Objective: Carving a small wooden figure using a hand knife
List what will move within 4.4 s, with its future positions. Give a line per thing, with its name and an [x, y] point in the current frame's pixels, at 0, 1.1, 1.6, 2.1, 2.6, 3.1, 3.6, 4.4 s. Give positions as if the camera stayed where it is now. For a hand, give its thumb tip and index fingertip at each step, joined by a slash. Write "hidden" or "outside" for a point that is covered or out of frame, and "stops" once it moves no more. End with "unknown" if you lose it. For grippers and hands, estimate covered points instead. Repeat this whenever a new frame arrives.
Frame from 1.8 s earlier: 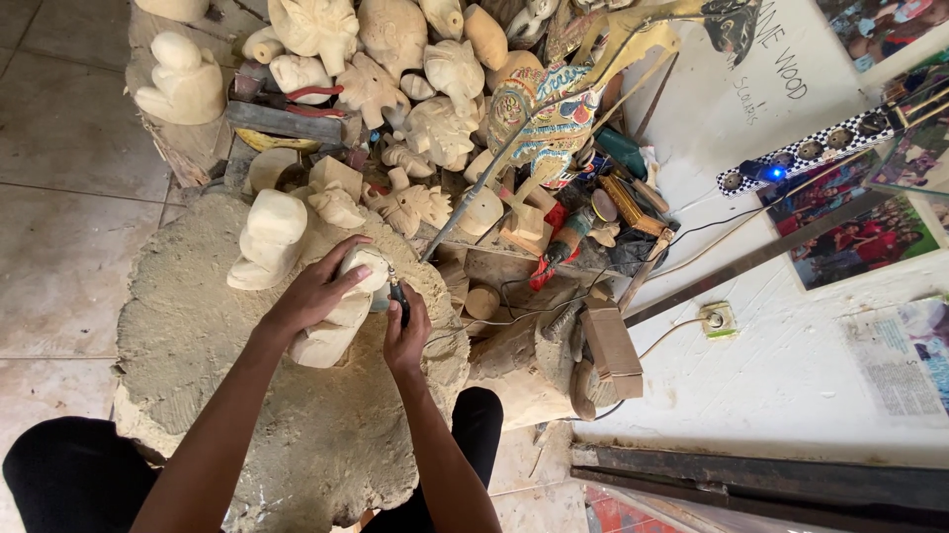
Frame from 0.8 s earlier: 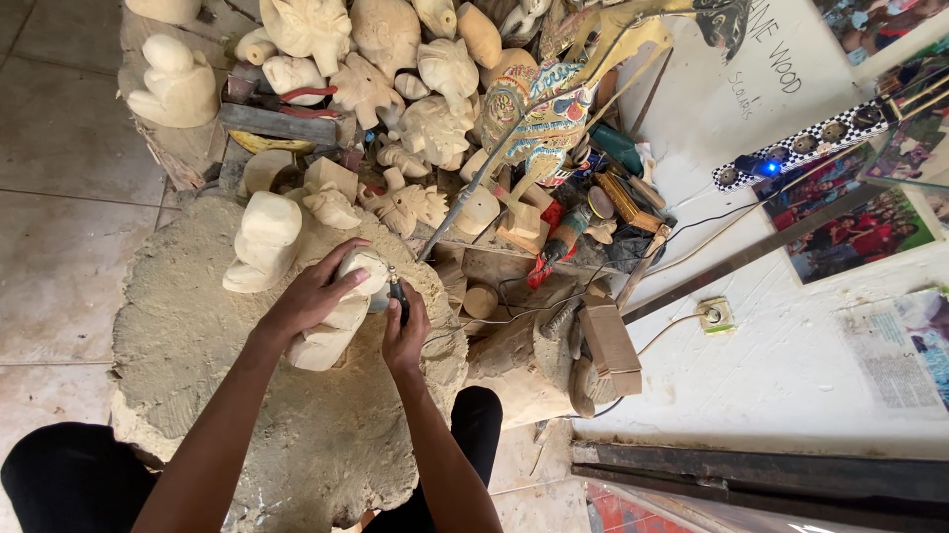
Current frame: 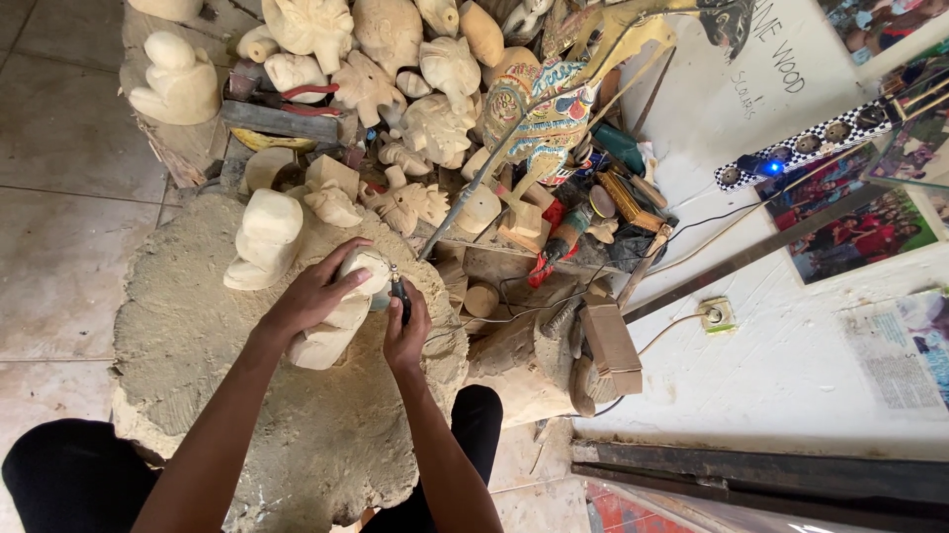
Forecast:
pale carved wooden figure: [346, 309] [355, 298] [360, 283] stops
left hand: [369, 274]/[372, 243] [373, 265]/[366, 228] [379, 298]/[374, 234] [377, 300]/[372, 238] [381, 308]/[373, 238] stops

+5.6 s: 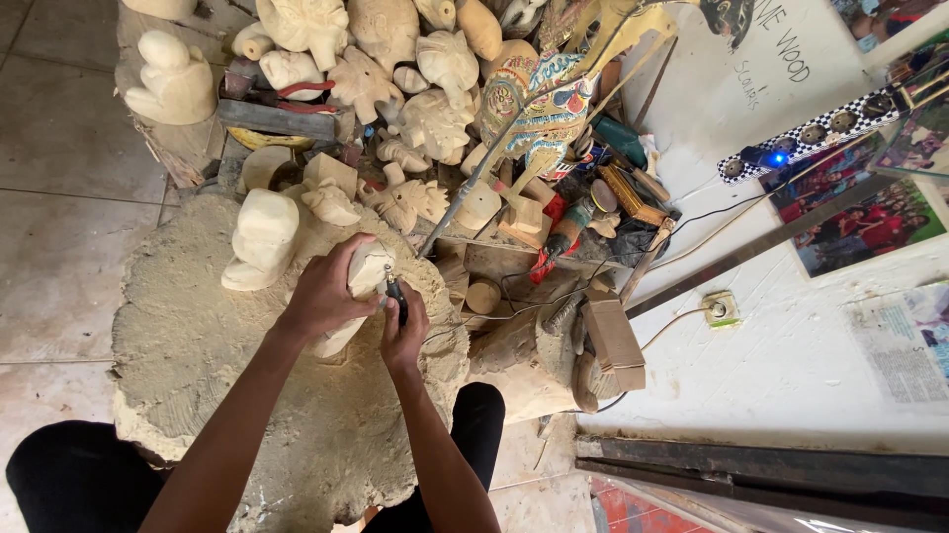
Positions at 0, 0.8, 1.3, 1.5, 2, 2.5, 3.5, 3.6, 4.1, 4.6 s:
pale carved wooden figure: [362, 281] [362, 284] [358, 286] [357, 285] [355, 285] [355, 284] [353, 297] stops
left hand: [377, 309]/[373, 234] [379, 308]/[370, 237] [378, 310]/[370, 238] [377, 311]/[368, 238] [380, 309]/[367, 236] [377, 307]/[365, 236] [347, 264]/[369, 241] [347, 264]/[368, 240] [343, 262]/[363, 237] [357, 272]/[357, 237]

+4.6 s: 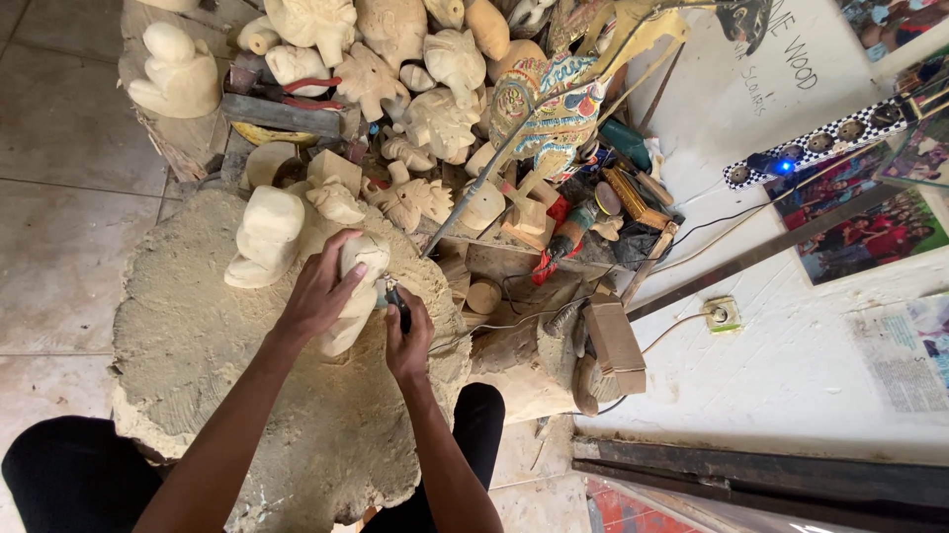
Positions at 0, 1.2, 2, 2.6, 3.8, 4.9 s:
pale carved wooden figure: [357, 298] [359, 253] stops
left hand: [363, 272]/[363, 236] [380, 272]/[359, 217] [362, 248]/[356, 226] [363, 255]/[365, 233] stops

